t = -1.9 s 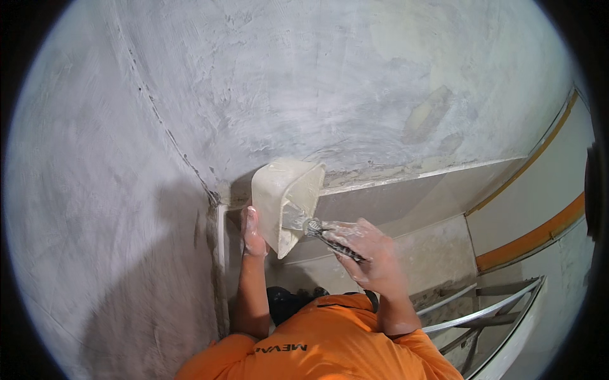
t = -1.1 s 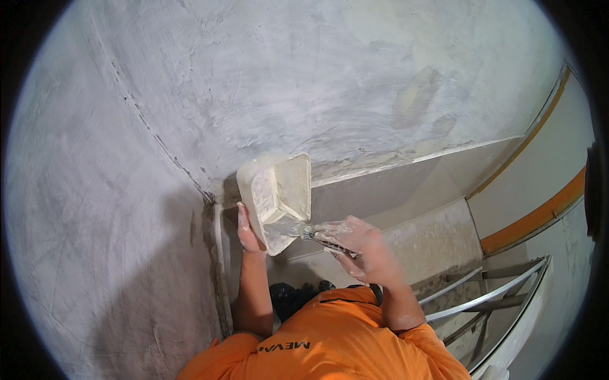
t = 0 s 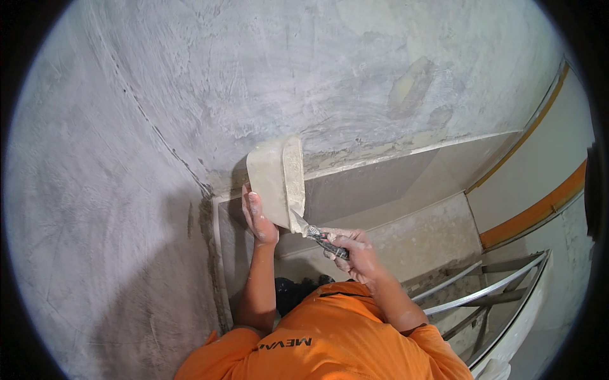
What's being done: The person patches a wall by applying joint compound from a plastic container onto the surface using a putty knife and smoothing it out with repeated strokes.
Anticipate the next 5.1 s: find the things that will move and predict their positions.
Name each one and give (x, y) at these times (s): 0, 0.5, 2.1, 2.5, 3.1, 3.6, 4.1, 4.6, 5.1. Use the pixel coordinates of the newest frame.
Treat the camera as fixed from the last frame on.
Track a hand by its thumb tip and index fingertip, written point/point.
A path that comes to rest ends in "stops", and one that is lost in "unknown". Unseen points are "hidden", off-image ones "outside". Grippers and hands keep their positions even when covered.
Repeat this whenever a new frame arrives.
cream plastic tub of joint compound: (277, 182) (302, 187) (299, 194) (310, 199) (299, 188) (280, 188) (252, 190) (271, 194) (252, 180)
putty knife with black and red handle: (316, 236) (344, 207) (344, 236) (330, 241) (342, 214) (350, 182) (351, 143) (400, 174) (344, 151)
left hand: (248, 194)/(258, 179) (265, 197)/(284, 182) (276, 196)/(282, 174) (291, 190)/(293, 187) (266, 186)/(282, 184) (247, 191)/(265, 179) (247, 201)/(234, 185) (237, 204)/(254, 186) (268, 200)/(232, 180)
right hand: (333, 240)/(321, 233) (354, 235)/(361, 206) (364, 246)/(360, 235) (347, 244)/(348, 237) (367, 222)/(352, 216) (366, 191)/(353, 186) (364, 156)/(367, 149) (403, 185)/(406, 190) (354, 158)/(359, 161)

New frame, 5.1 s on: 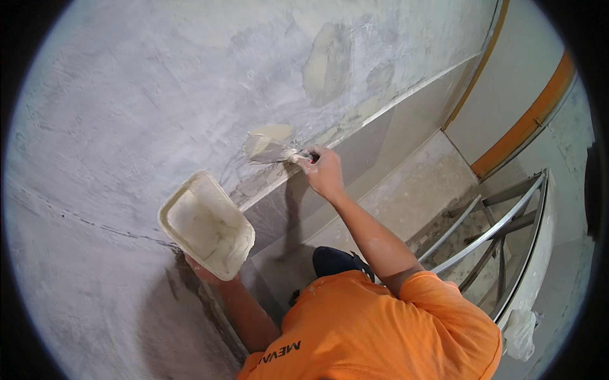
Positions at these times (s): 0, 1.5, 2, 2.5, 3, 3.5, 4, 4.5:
cream plastic tub of joint compound: (207, 225) (221, 233) (225, 231) (226, 233) (234, 229) (231, 225) (222, 228) (222, 227)
putty knife with black and red handle: (286, 155) (342, 125) (331, 162) (375, 118) (356, 119) (369, 120) (338, 164) (301, 167)
left hand: (228, 237)/(189, 233) (212, 251)/(206, 239) (199, 257)/(203, 239) (200, 254)/(211, 233) (205, 246)/(220, 226) (201, 243)/(215, 224) (193, 250)/(206, 230) (198, 251)/(206, 229)
right hand: (299, 159)/(306, 157) (354, 127)/(363, 126) (346, 167)/(353, 165) (388, 123)/(395, 124) (368, 121)/(376, 121) (359, 132)/(364, 129) (328, 193)/(339, 180) (296, 195)/(308, 176)

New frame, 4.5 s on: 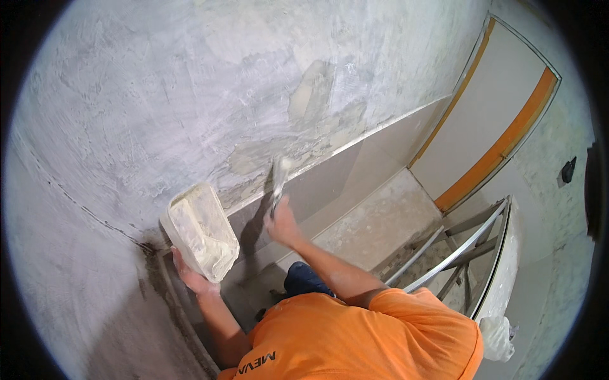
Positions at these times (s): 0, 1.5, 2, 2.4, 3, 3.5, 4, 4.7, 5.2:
cream plastic tub of joint compound: (200, 232) (198, 237) (206, 231) (194, 237) (184, 259) (186, 259) (189, 260) (193, 251) (188, 246)
putty knife with black and red handle: (278, 187) (278, 209) (315, 153) (293, 196) (233, 244) (247, 226) (268, 201) (319, 177) (258, 199)
left hand: (174, 251)/(183, 231) (171, 254)/(183, 236) (178, 248)/(190, 232) (168, 257)/(179, 237) (165, 285)/(168, 270) (166, 284)/(174, 265) (169, 283)/(177, 264) (171, 276)/(178, 254) (166, 270)/(173, 254)
right hand: (270, 213)/(283, 196) (284, 236)/(291, 219) (299, 172)/(311, 163) (294, 223)/(303, 209) (249, 266)/(251, 248) (251, 249)/(255, 230) (287, 208)/(290, 201) (330, 181)/(343, 182) (272, 204)/(286, 199)

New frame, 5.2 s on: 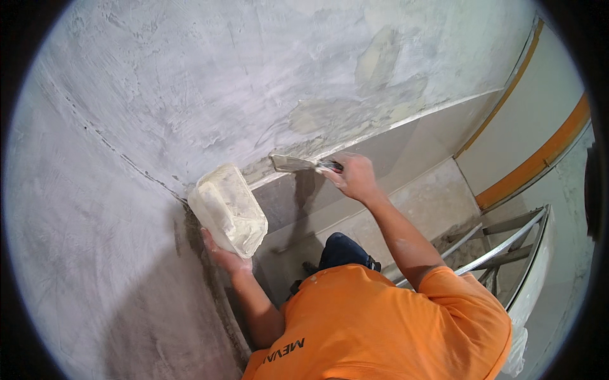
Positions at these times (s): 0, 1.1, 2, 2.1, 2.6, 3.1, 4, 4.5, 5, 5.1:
cream plastic tub of joint compound: (227, 209) (235, 215) (249, 207) (251, 206) (261, 200) (244, 172) (222, 198) (221, 194) (231, 191) (233, 191)
putty knife with black and red handle: (308, 165) (309, 163) (309, 168) (331, 158) (396, 170) (326, 168) (284, 212) (336, 198) (295, 201) (302, 210)
right hand: (323, 171)/(337, 168) (318, 169)/(332, 167) (325, 172)/(335, 169) (346, 164)/(355, 163) (399, 180)/(398, 190) (342, 172)/(329, 205) (300, 230)/(308, 228) (346, 222)/(349, 216) (313, 224)/(305, 203) (319, 228)/(310, 208)

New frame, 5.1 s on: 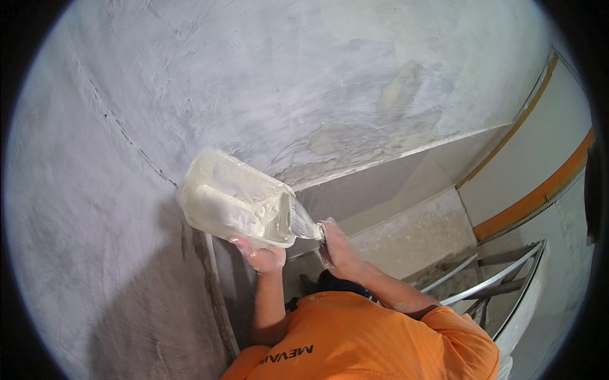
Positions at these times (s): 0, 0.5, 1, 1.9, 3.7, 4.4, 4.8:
cream plastic tub of joint compound: (247, 201) (253, 204) (248, 209) (256, 200) (255, 208) (249, 198) (244, 222)
putty knife with black and red handle: (310, 227) (353, 214) (309, 235) (363, 193) (312, 214) (305, 149) (309, 162)
right hand: (324, 247)/(319, 226) (369, 234)/(367, 215) (351, 245)/(330, 233) (380, 215)/(381, 195) (338, 223)/(318, 233) (319, 165)/(305, 171) (322, 175)/(326, 170)

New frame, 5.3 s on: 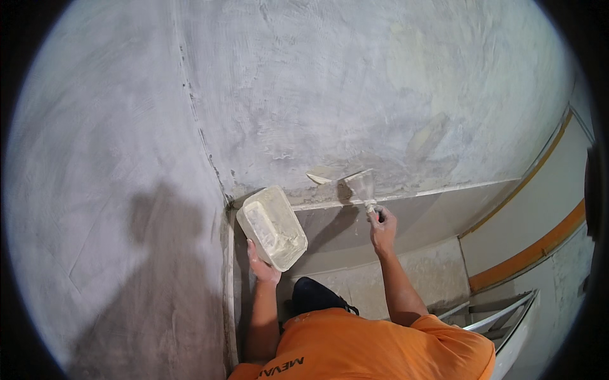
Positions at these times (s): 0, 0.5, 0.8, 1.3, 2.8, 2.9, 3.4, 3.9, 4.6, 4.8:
cream plastic tub of joint compound: (272, 227) (267, 227) (274, 227) (274, 229) (290, 229) (290, 228) (294, 227) (292, 226) (306, 224) (306, 222)
putty knife with black and red handle: (366, 197) (358, 195) (360, 212) (376, 212) (392, 207) (386, 204) (388, 215) (366, 207) (394, 198) (404, 214)
left hand: (246, 240)/(259, 226) (240, 240)/(251, 227) (248, 239)/(260, 226) (249, 241)/(260, 229) (265, 237)/(277, 229) (266, 237)/(279, 229) (269, 234)/(281, 227) (268, 233)/(279, 226) (281, 228)/(292, 222) (280, 226)/(292, 220)
right hand: (370, 211)/(371, 212) (367, 206)/(371, 211) (365, 227)/(367, 229) (379, 226)/(385, 228) (395, 220)/(400, 222) (391, 218)/(396, 220) (389, 226)/(392, 229) (376, 218)/(382, 218) (395, 208)/(391, 213) (405, 223)/(402, 229)

